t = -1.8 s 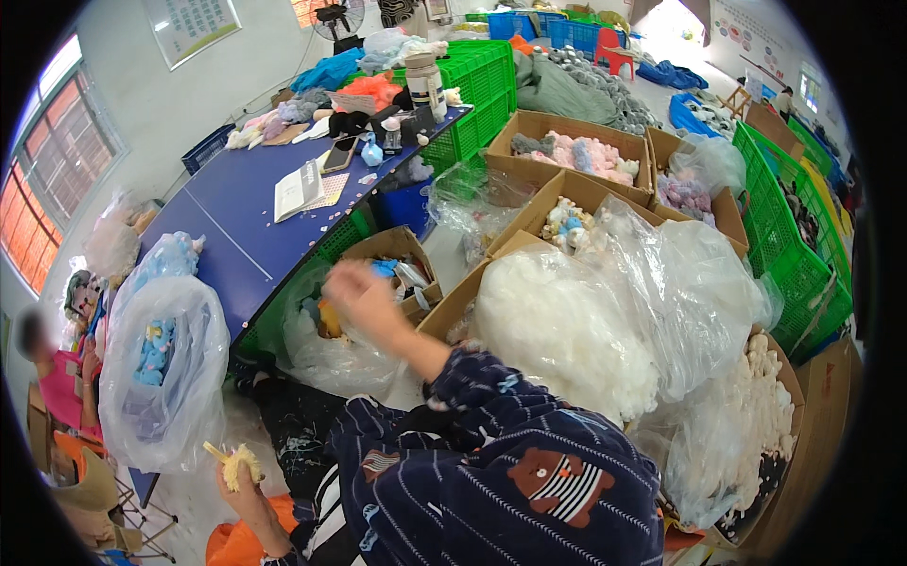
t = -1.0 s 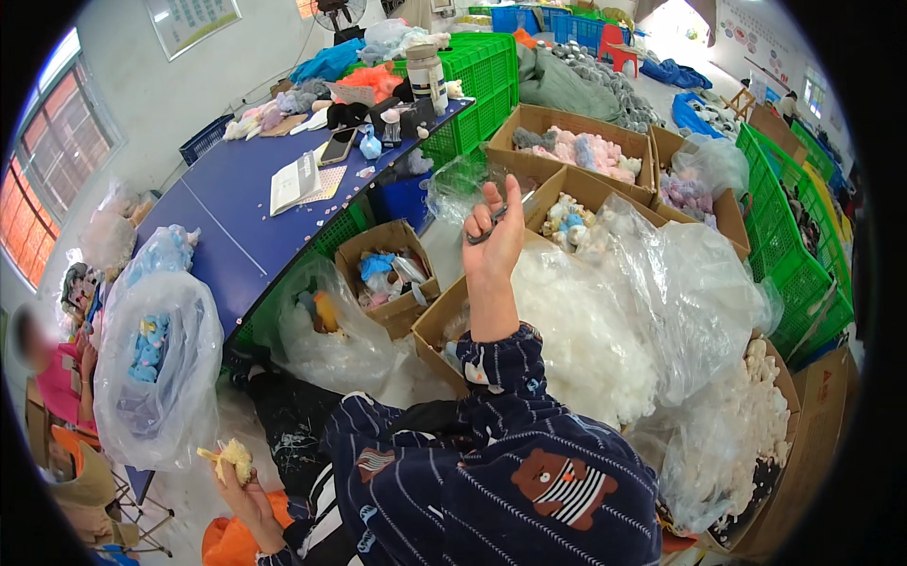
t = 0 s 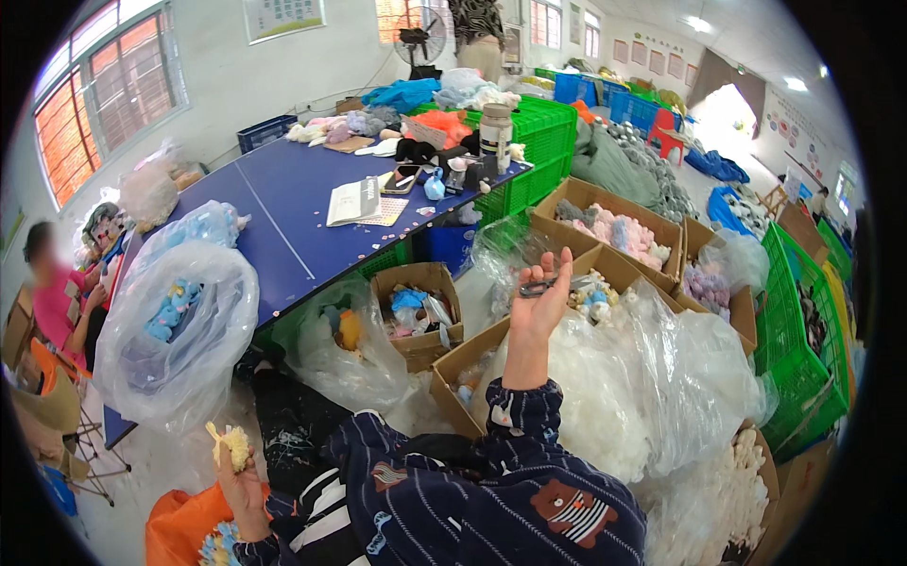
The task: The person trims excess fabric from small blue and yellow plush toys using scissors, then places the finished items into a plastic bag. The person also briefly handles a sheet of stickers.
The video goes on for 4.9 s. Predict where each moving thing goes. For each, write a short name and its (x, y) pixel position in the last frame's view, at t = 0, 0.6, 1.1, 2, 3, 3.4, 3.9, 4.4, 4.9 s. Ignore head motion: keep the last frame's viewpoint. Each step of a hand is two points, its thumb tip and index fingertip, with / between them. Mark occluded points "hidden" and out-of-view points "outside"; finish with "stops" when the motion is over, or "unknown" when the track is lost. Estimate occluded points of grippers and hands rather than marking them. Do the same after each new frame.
small black thread scissors: (540, 289) (536, 289) (537, 294) (291, 414) (276, 439) (286, 427) (296, 406) (311, 381) (266, 371)
yellow plush toy with strap: (232, 447) (228, 445) (228, 445) (255, 450) (252, 459) (263, 446) (273, 424) (289, 393) (249, 387)
left hand: (220, 443)/(224, 430) (215, 441)/(215, 425) (218, 442)/(219, 425) (266, 455)/(245, 433) (260, 461)/(255, 445) (271, 448)/(265, 433) (283, 428)/(279, 417) (295, 402)/(291, 391) (255, 395)/(249, 377)
right hand: (575, 261)/(571, 249) (557, 265)/(556, 252) (559, 266)/(559, 255) (277, 435)/(268, 419) (267, 455)/(258, 443) (276, 442)/(269, 431) (284, 418)/(281, 410) (299, 390)/(293, 379) (263, 388)/(247, 368)

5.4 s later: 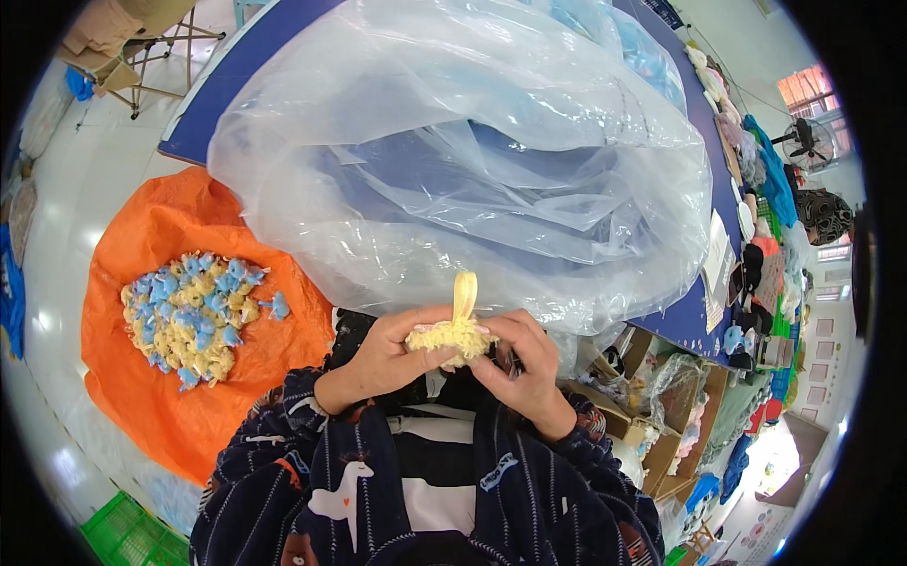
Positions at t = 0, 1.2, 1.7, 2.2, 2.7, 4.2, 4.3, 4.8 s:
small black thread scissors: (505, 358) (697, 522) (755, 465) (758, 439) (755, 414) (529, 24) (529, 7) (552, 44)
yellow plush toy with strap: (452, 338) hidden hidden hidden hidden hidden hidden (288, 382)
large clear plastic bag of toys: (468, 163) (468, 163) (468, 163) (468, 163) (468, 163) (490, 116) (488, 109) (503, 106)
left hand: (449, 358)/(460, 313) (348, 369)/(337, 324) (361, 364)/(356, 322) (375, 364)/(375, 320) (385, 385)/(385, 338) (487, 192)/(455, 180) (482, 205)/(452, 187) (453, 189)/(411, 183)
right hand: (472, 357)/(482, 323) outside/(584, 241) outside/(639, 393) (724, 520)/(696, 355) (788, 399)/(756, 295) (524, 46)/outside (536, 27)/outside (552, 60)/(562, 32)

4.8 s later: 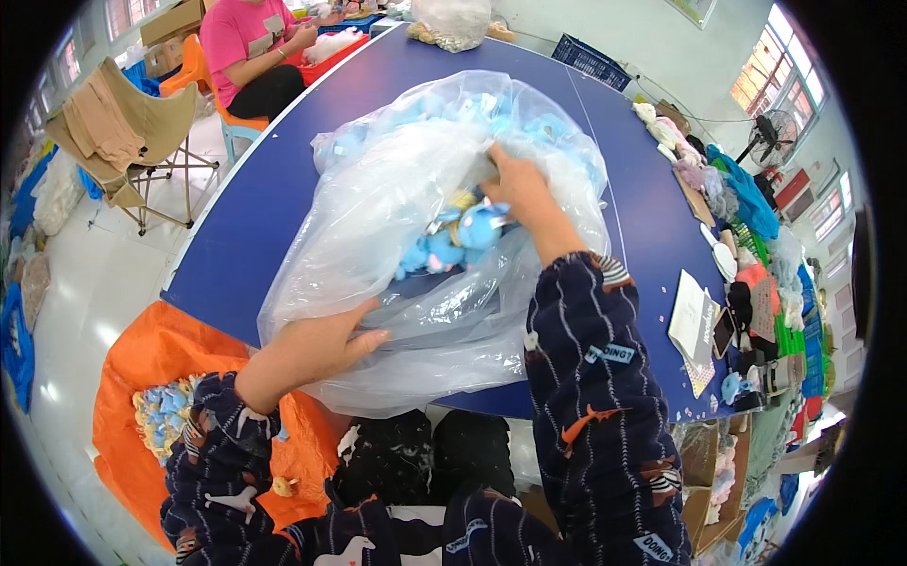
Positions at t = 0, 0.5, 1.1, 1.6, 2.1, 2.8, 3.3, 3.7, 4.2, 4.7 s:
small black thread scissors: (464, 179) (490, 211) (489, 209) (503, 273) (524, 337) (483, 437) (481, 444) (496, 416) (470, 401) (511, 316)
large clear plastic bag of toys: (437, 248) (423, 277) (422, 242) (415, 256) stops
blue plush toy with strap: hidden (456, 291) (456, 291) (449, 288) (431, 333) (415, 425) (421, 440) (400, 423) (392, 414) (252, 481)
left hand: (387, 340)/(360, 332) (360, 365)/(350, 282) (338, 185)/(333, 164) (364, 287)/(348, 235) (379, 395)/(375, 340) (419, 442)/(411, 401) (428, 441)/(433, 409) (405, 419)/(414, 396) (308, 444)/(298, 411) (439, 461)/(443, 450)
right hand: (484, 184)/(490, 151) (488, 243)/(494, 195) (496, 218)/(503, 181) (476, 276)/(483, 255) (481, 344)/(479, 334) (447, 440)/(459, 423) (453, 433)/(458, 427) (458, 421)/(461, 401) (440, 395)/(445, 379) (469, 318)/(473, 308)

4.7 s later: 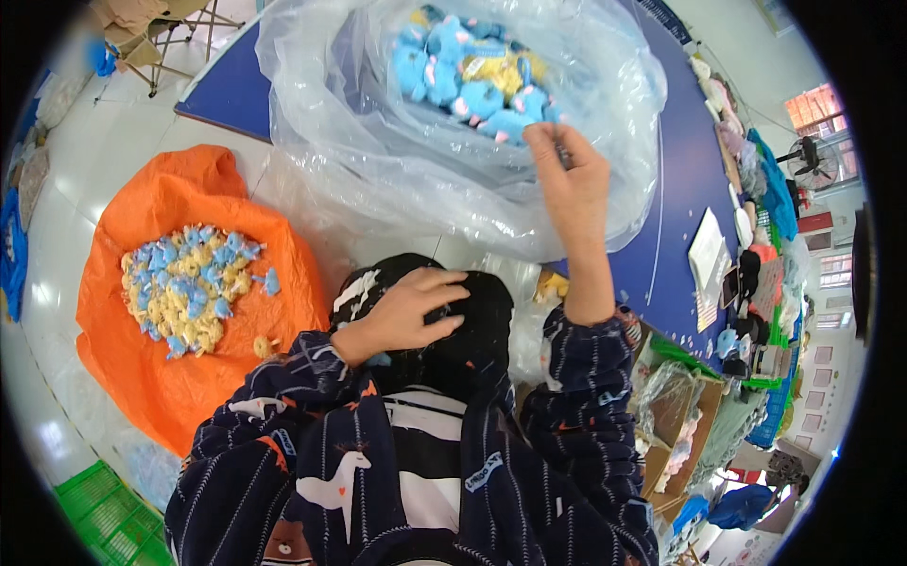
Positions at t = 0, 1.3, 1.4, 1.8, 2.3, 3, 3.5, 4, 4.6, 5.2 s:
small black thread scissors: (564, 153) (560, 173) (565, 191) (546, 231) (538, 252) (532, 248) (514, 243) (529, 139) (590, 147) (506, 255)
blue plush toy with strap: (506, 127) (521, 143) (520, 164) (488, 212) (466, 233) (452, 236) (457, 260) (422, 226) (111, 215) hidden
blue plush toy with strap: (479, 100) (479, 100) (479, 100) (479, 100) (479, 100) (479, 100) (479, 100) (479, 100) (511, 134) (427, 215)
left hand: (449, 315)/(456, 301) (340, 270)/(341, 251) (410, 255)/(417, 230) (474, 247)/(461, 187) (445, 229)/(445, 196) (459, 244)/(455, 189) (450, 275)/(461, 204) (418, 243)/(408, 197) (220, 220)/(272, 168) (440, 235)/(436, 187)
right hand: (523, 144)/(526, 139) (519, 163)/(530, 152) (525, 183)/(522, 177) (514, 230)/(500, 246) (483, 256)/(499, 227) (491, 236)/(488, 223) (474, 231)/(487, 223) (493, 143)/(507, 141) (559, 131)/(549, 124) (468, 250)/(476, 219)

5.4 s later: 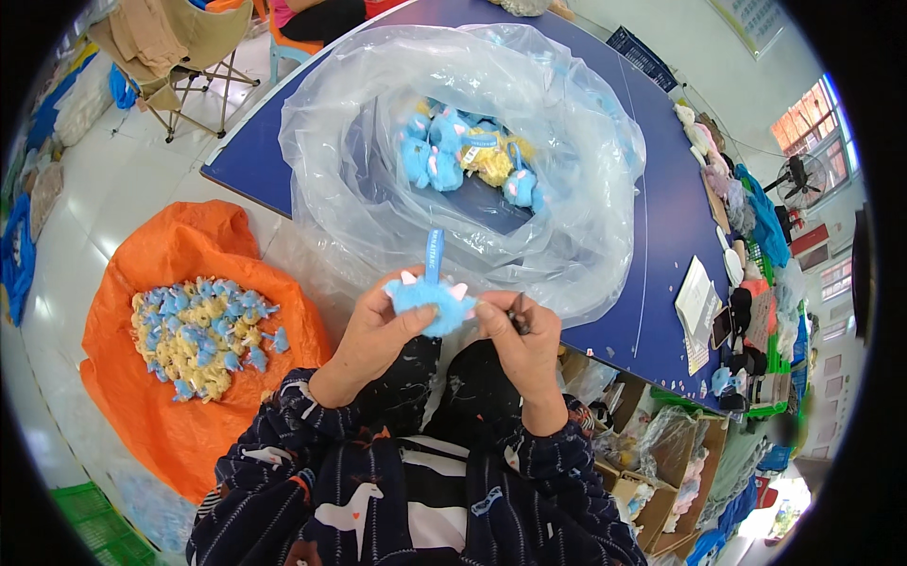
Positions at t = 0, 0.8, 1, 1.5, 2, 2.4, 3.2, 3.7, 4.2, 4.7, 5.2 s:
small black thread scissors: (516, 320) (492, 323) (480, 326) (484, 333) (481, 336) (494, 337) (514, 325) (469, 342) (467, 333) stops
left hand: (424, 307)/(427, 269) (402, 284)/(419, 269) (417, 315)/(424, 287) (422, 325)/(418, 310) (416, 332)/(429, 324) (421, 333)/(432, 325) (450, 344)/(425, 317) (441, 335)/(415, 300) (441, 338)/(417, 306) stops
right hand: (480, 310)/(479, 302) (474, 333)/(470, 296) (483, 333)/(470, 308) (481, 345)/(476, 324) (474, 345)/(468, 322) (466, 335)/(473, 327) (485, 330)/(477, 341) (467, 351)/(469, 328) (462, 344)/(470, 324) stops

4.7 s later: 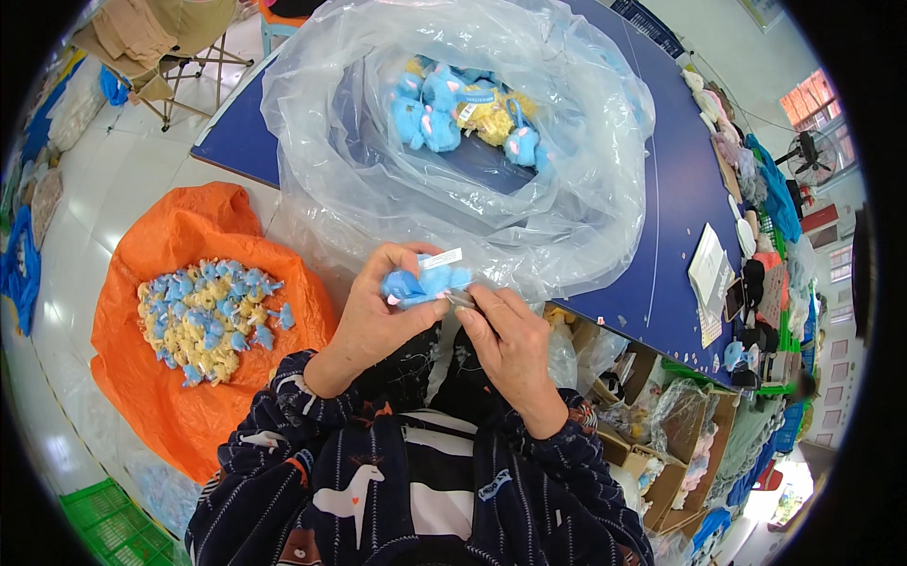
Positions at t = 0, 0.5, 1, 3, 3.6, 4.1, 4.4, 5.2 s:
small black thread scissors: (465, 301) (467, 301) (455, 305) hidden (412, 277) (494, 287) (482, 259) (527, 229)
blue plush toy with strap: (523, 146) (523, 146) (523, 146) hidden (432, 247) (416, 275) (318, 287) (230, 384)
yellow plush toy with strap: (489, 119) (489, 119) (489, 119) (489, 119) (489, 119) (489, 119) (489, 119) (452, 248)
left hand: (440, 306)/(416, 273) (442, 307)/(420, 273) (437, 310)/(423, 270) (340, 305)/(352, 281) (387, 252)/(369, 188) (426, 283)/(424, 243) (339, 301)/(333, 264) (417, 268)/(429, 222)
right hand: (460, 312)/(471, 291) (461, 312)/(470, 292) (452, 318)/(466, 293) (499, 153)/(511, 142) (414, 298)/(425, 281) (459, 291)/(461, 271) (453, 254)/(455, 235) (494, 236)/(484, 237)

